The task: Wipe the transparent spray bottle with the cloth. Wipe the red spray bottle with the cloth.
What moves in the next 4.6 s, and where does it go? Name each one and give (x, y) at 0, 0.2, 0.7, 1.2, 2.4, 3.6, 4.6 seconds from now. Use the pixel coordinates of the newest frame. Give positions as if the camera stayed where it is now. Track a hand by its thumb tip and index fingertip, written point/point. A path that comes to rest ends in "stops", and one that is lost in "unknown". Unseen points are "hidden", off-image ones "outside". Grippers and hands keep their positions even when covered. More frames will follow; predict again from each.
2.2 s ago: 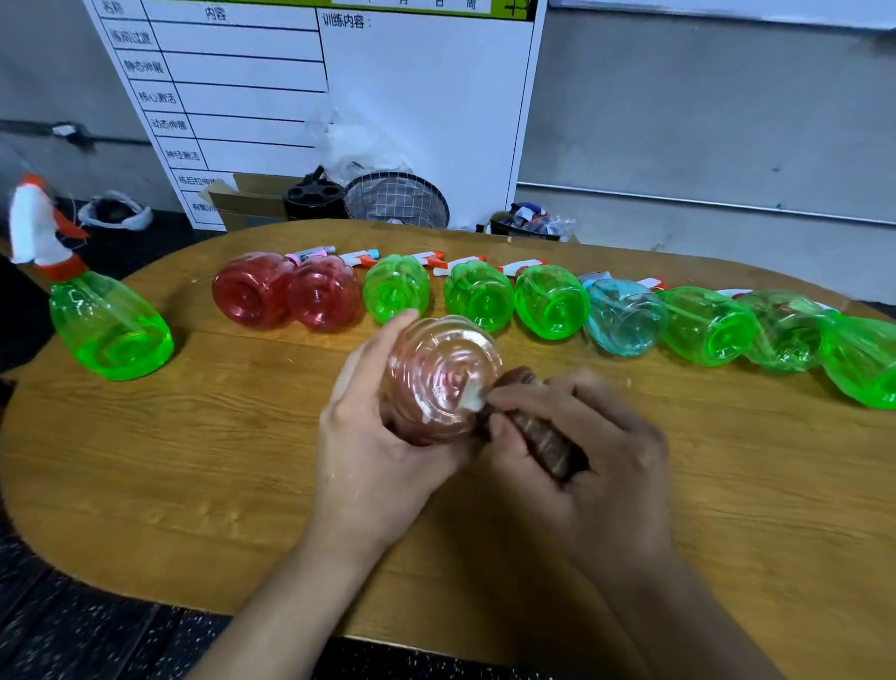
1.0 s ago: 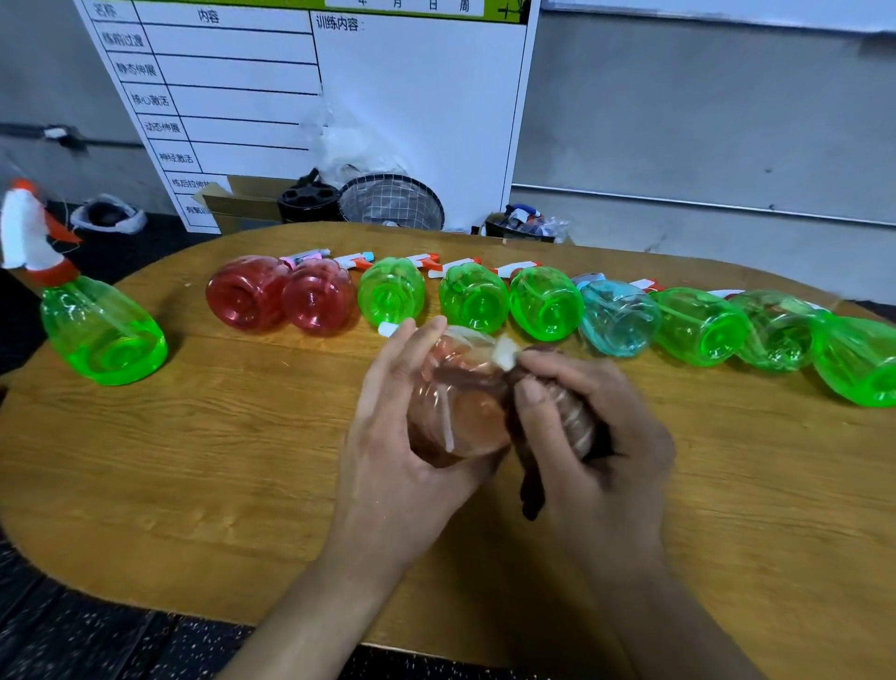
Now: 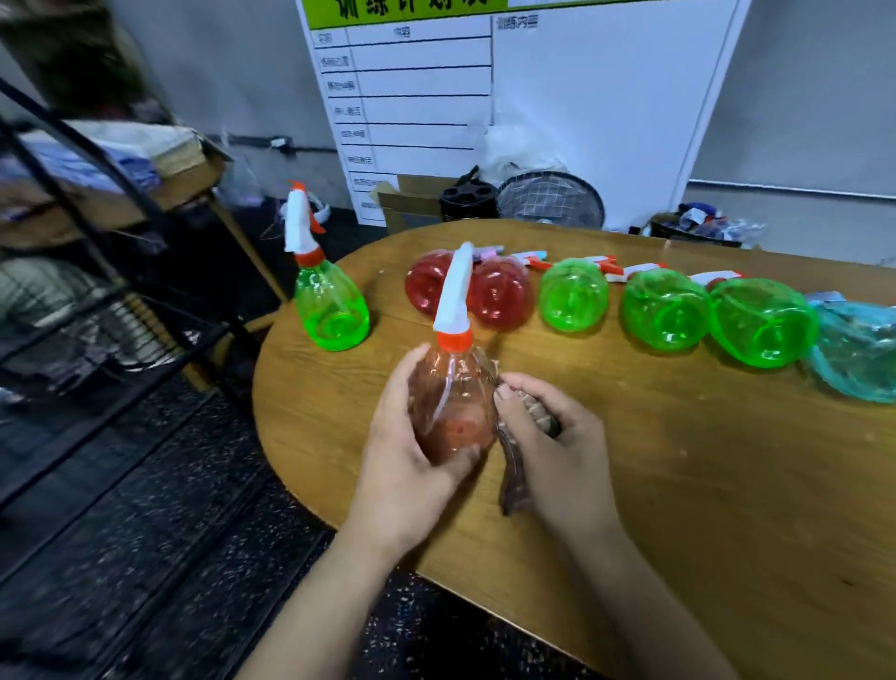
transparent pinkish spray bottle with white nozzle: (454, 401) (400, 400) (318, 357) stops
red spray bottle with pink and grey nozzle: (434, 282) (434, 282) (434, 282) (434, 282) (490, 252) (756, 471) (716, 430)
brown striped cloth: (522, 437) (465, 433) (446, 403) (474, 406) (642, 387) (824, 449) (756, 473)
left hand: (479, 455)/(434, 350) (422, 433)/(375, 345) (338, 385)/(286, 310) (338, 379)/(245, 315) (495, 256)/(454, 246) (738, 423)/(757, 395) (665, 377)/(711, 371)
right hand: (503, 396)/(497, 380) (443, 400)/(441, 379) (436, 377)/(436, 348) (457, 376)/(459, 349) (622, 374)/(622, 343) (801, 446)/(765, 405) (715, 482)/(700, 436)

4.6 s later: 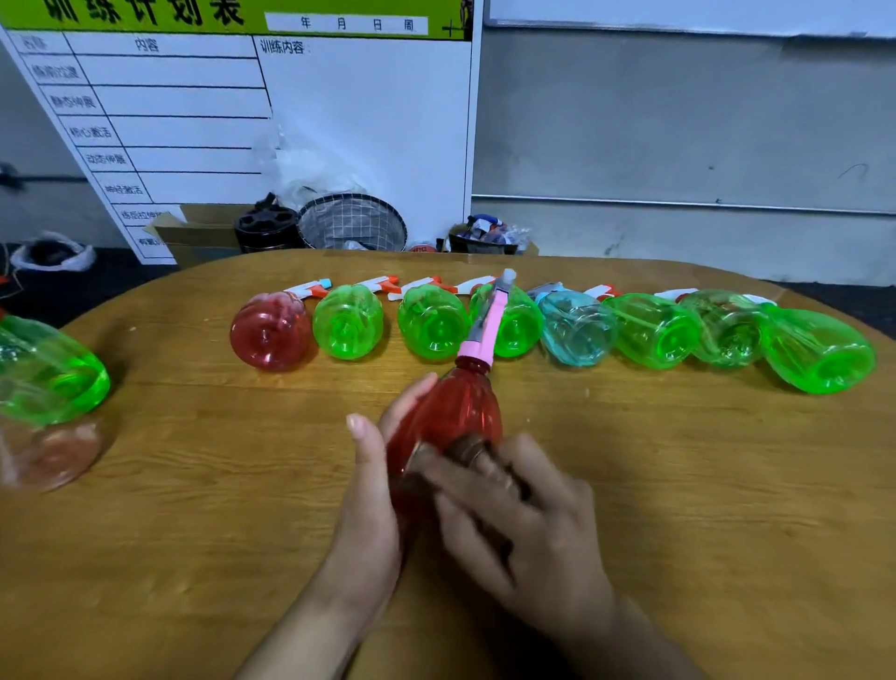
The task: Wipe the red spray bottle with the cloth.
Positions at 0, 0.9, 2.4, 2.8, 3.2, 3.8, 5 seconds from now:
red spray bottle with pink and grey nozzle: (448, 437) (464, 461) (444, 444) (467, 452) (485, 474) (479, 465) (449, 441)
brown striped cloth: (476, 470) (509, 441) (458, 500) (554, 444) (547, 429) (552, 436) (454, 489)
left hand: (378, 406)/(447, 380) (443, 437)/(457, 385) (388, 415)/(441, 381) (481, 440)/(457, 376) (450, 444)/(476, 396) (447, 430)/(474, 391) (406, 425)/(439, 386)
right hand: (448, 489)/(430, 449) (483, 448)/(463, 412) (429, 517)/(409, 482) (549, 411)/(535, 377) (528, 411)/(508, 385) (538, 419)/(522, 384) (429, 507)/(413, 474)

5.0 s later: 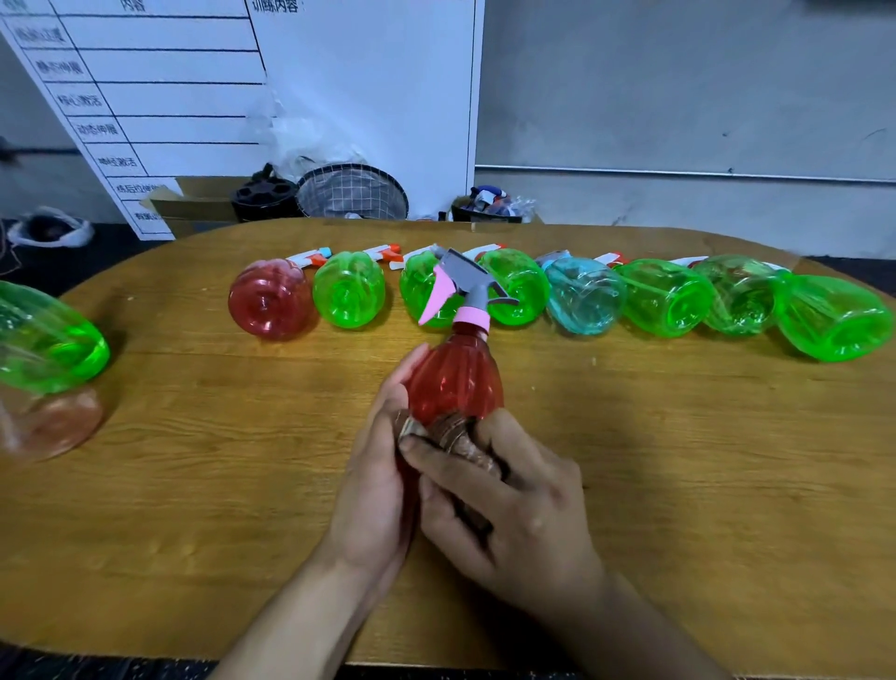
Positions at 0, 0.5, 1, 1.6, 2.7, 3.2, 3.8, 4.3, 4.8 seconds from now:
red spray bottle with pink and grey nozzle: (454, 404) (511, 437) (454, 397) (463, 413) (446, 393) (488, 439) (445, 391) (459, 416) (495, 439)
brown striped cloth: (459, 451) (569, 396) (466, 454) (500, 424) (486, 435) (566, 388) (467, 446) (509, 411) (560, 397)
left hand: (409, 388)/(443, 350) (480, 411)/(489, 354) (414, 378)/(440, 335) (427, 390)/(453, 344) (442, 377)/(428, 331) (470, 412)/(494, 357) (406, 372)/(429, 330) (424, 389)/(461, 346) (464, 407)/(498, 369)
right hand: (433, 469)/(417, 436) (578, 360)/(556, 329) (442, 470)/(420, 439) (476, 434)/(461, 397) (466, 442)/(450, 412) (548, 370)/(527, 341) (441, 464)/(424, 425) (486, 423)/(472, 382) (550, 376)/(530, 343)

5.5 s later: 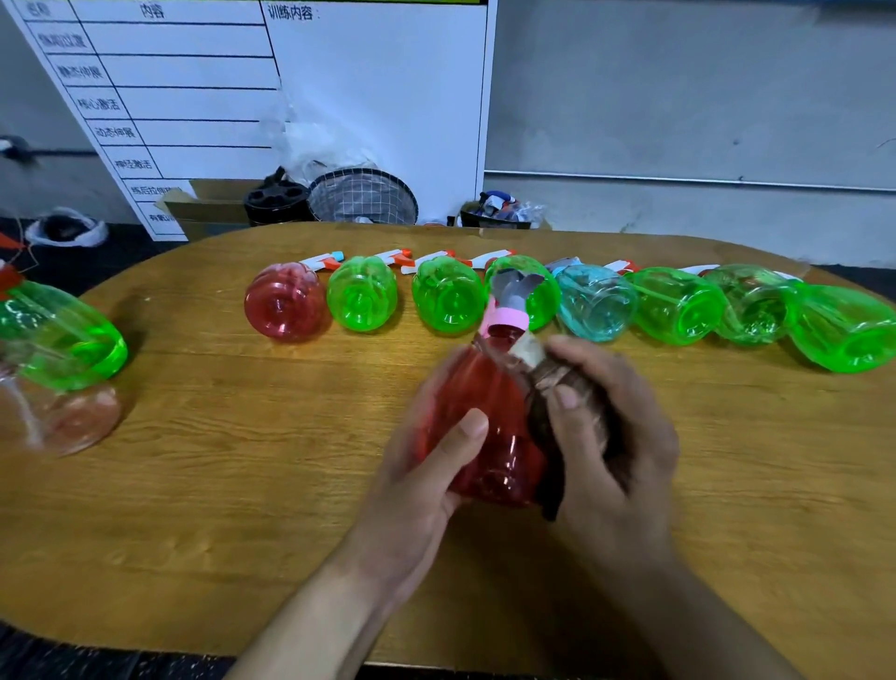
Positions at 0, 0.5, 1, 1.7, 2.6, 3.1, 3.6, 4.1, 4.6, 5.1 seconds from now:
red spray bottle with pink and grey nozzle: (486, 422) (471, 425) (501, 449) (506, 450) (476, 415) (475, 424) (507, 449) (458, 398) (470, 418) (508, 453)
brown striped cloth: (571, 409) (531, 411) (563, 400) (570, 402) (574, 392) (532, 413) (568, 402) (471, 458) (513, 429) (571, 401)
left hand: (506, 418)/(481, 347) (441, 403)/(466, 348) (466, 408)/(488, 370) (483, 409)/(512, 382) (489, 410)/(459, 336) (447, 395)/(463, 343) (486, 417)/(506, 375) (412, 377)/(435, 329) (438, 387)/(460, 347) (477, 422)/(501, 381)
right hand: (565, 389)/(553, 347) (510, 415)/(489, 373) (550, 393)/(529, 350) (557, 391)/(534, 351) (568, 378)/(581, 333) (512, 411)/(493, 369) (550, 389)/(527, 351) (450, 478)/(427, 440) (484, 435)/(469, 385) (573, 396)/(548, 357)

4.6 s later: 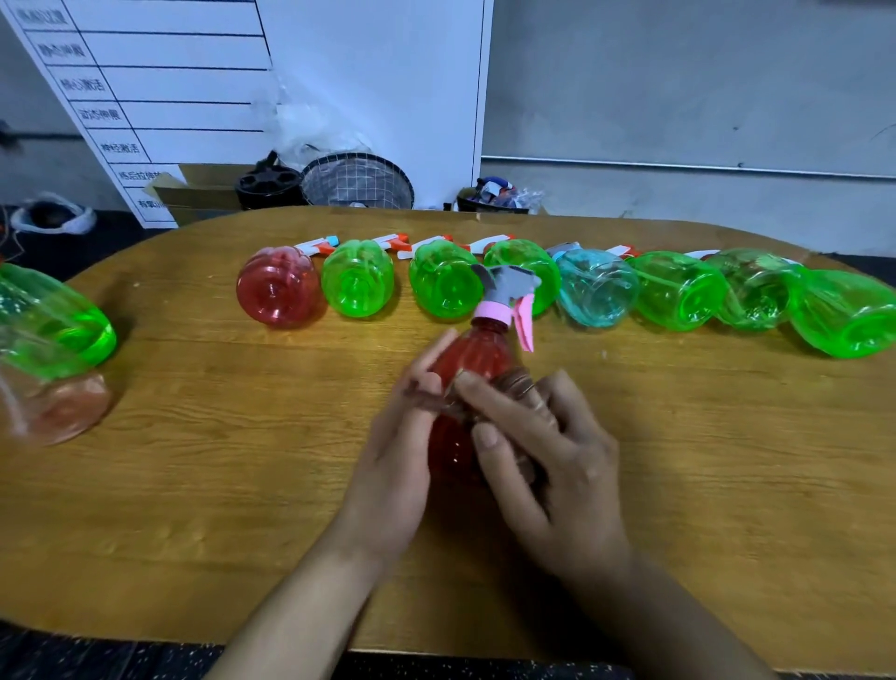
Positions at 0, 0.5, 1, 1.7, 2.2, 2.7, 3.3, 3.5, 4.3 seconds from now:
red spray bottle with pink and grey nozzle: (470, 404) (510, 439) (500, 411) (462, 390) (455, 388) (492, 434) (447, 379) (470, 392) (460, 395)
brown striped cloth: (515, 414) (575, 386) (584, 390) (506, 421) (490, 425) (557, 390) (540, 408) (553, 407) (468, 449)
left hand: (438, 372)/(460, 331) (478, 407)/(502, 366) (478, 398)/(481, 334) (420, 364)/(446, 322) (420, 365)/(432, 324) (478, 395)/(493, 354) (491, 383)/(436, 312) (452, 383)/(453, 314) (426, 369)/(457, 332)
right hand: (485, 420)/(470, 369) (576, 380)/(551, 341) (616, 356)/(577, 320) (484, 432)/(466, 383) (463, 440)/(446, 391) (548, 374)/(527, 335) (526, 395)/(511, 351) (542, 383)/(536, 352) (438, 477)/(422, 438)

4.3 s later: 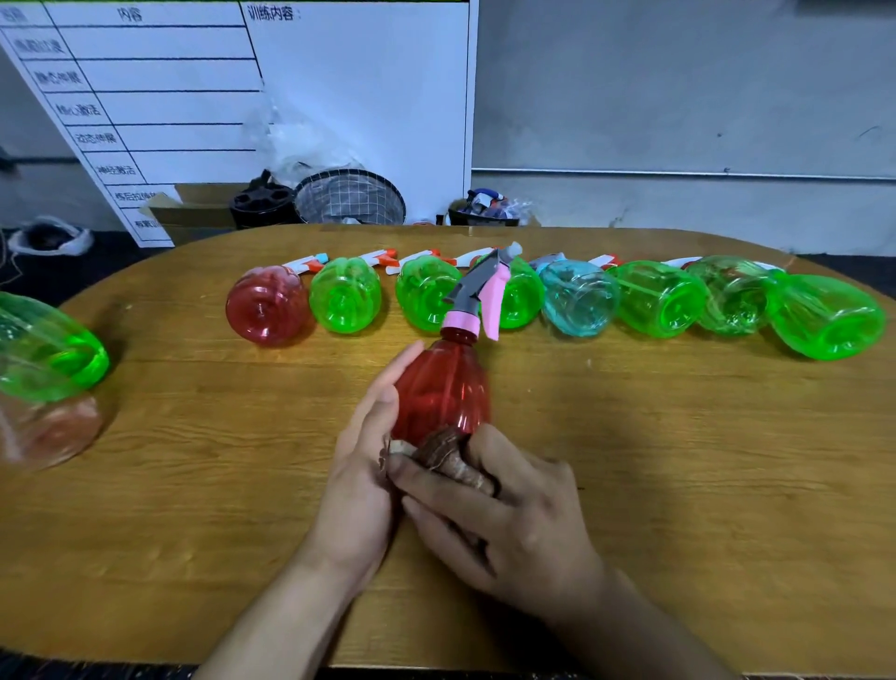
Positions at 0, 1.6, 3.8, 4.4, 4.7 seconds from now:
red spray bottle with pink and grey nozzle: (441, 409) (451, 409) (482, 440) (469, 431) (472, 431)
brown striped cloth: (448, 463) (497, 425) (549, 391) (528, 406) (548, 393)
left hand: (407, 385)/(437, 347) (420, 378)/(447, 341) (446, 406)/(473, 371) (442, 391)/(466, 355) (511, 457)/(484, 367)
right hand: (419, 491)/(402, 453) (474, 432)/(456, 391) (543, 380)/(524, 343) (514, 401)/(496, 363) (539, 376)/(516, 338)

